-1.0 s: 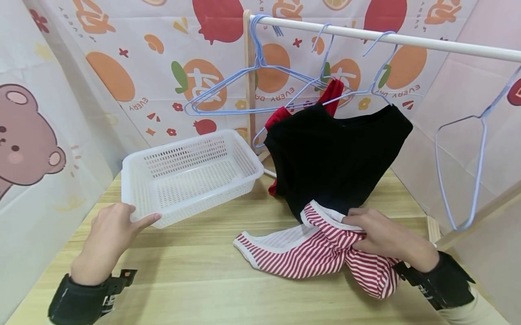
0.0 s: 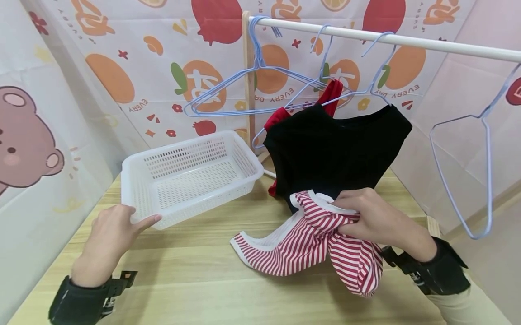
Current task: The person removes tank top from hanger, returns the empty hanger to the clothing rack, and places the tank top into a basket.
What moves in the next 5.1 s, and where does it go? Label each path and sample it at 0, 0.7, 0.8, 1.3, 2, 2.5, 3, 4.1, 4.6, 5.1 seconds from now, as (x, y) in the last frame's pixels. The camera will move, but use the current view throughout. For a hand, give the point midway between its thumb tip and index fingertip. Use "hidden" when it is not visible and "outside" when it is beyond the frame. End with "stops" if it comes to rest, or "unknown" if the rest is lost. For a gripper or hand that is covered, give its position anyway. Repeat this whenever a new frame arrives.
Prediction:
red and white striped tank top: (321, 237) (311, 215) (309, 212) (290, 199) (275, 195) (261, 187) (243, 174) (214, 145) (216, 147) (201, 137)
right hand: (320, 222) (307, 195) (304, 191) (287, 177) (269, 169) (259, 157) (246, 136) (224, 103) (224, 109) (210, 97)

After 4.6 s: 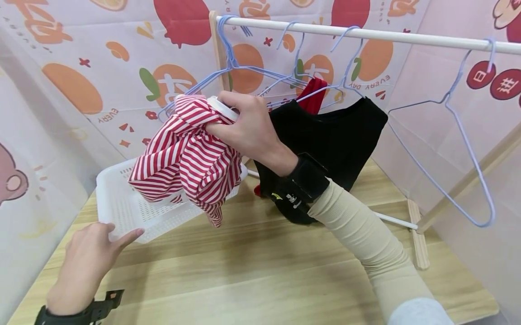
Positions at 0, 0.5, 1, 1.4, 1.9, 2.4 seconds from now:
red and white striped tank top: (190, 154) (174, 144) (160, 141) (153, 147) (139, 143) hidden
right hand: (195, 114) (179, 102) (158, 99) (142, 102) (131, 99) unknown

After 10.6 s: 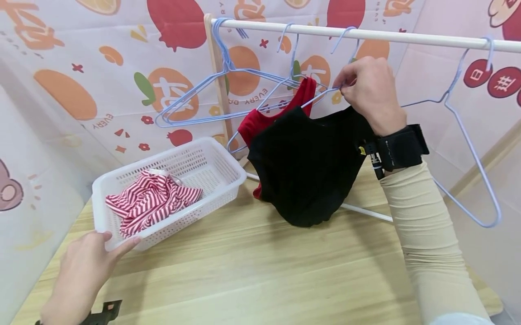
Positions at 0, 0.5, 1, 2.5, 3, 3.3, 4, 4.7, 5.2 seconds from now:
black tank top: (309, 163) (314, 155) (316, 151) (301, 180) (303, 193) (301, 195) (299, 197) stops
light blue wire hanger: (335, 88) (343, 74) (347, 69) (325, 123) (320, 143) (318, 151) stops
right hand: (327, 84) (337, 64) (344, 60) (320, 117) (313, 138) (313, 145) (311, 148) stops

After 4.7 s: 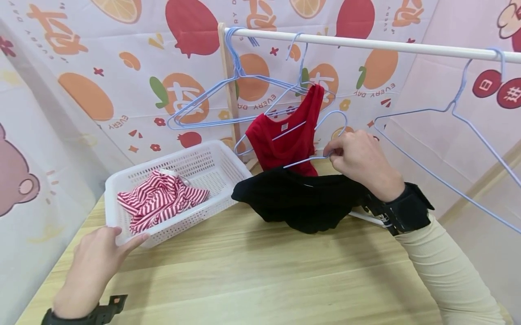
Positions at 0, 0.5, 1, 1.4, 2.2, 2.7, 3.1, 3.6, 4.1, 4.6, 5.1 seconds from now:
light blue wire hanger: (321, 157) (321, 158) (316, 162) (314, 165) (312, 165) (312, 166) (314, 165) (317, 163) (322, 160) (326, 157) (330, 155)
left hand: (118, 234) (117, 231) (169, 196) (228, 186) (262, 183) (258, 187) (255, 189) (252, 191) stops
right hand: (316, 153) (315, 153) (310, 155) (306, 158) (306, 159) (306, 159) (308, 157) (312, 156) (317, 154) (323, 150) (327, 149)

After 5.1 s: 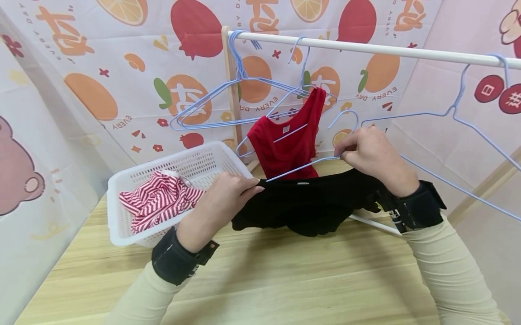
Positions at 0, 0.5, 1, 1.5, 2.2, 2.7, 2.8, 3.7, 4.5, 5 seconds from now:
black tank top: (308, 203) (310, 202) (311, 201) (305, 205) (302, 207) (301, 209) stops
light blue wire hanger: (331, 158) (335, 157) (340, 155) (339, 137) (318, 149) (307, 151) (304, 150) (292, 141) (299, 132) (308, 132)
left hand: (249, 192) (250, 191) (248, 193) (240, 199) (249, 195) (252, 195) (253, 195) (251, 197) (247, 202) (244, 205)
right hand: (328, 152) (332, 152) (337, 151) (350, 140) (325, 140) (316, 140) (314, 138) (308, 123) (316, 111) (324, 112)

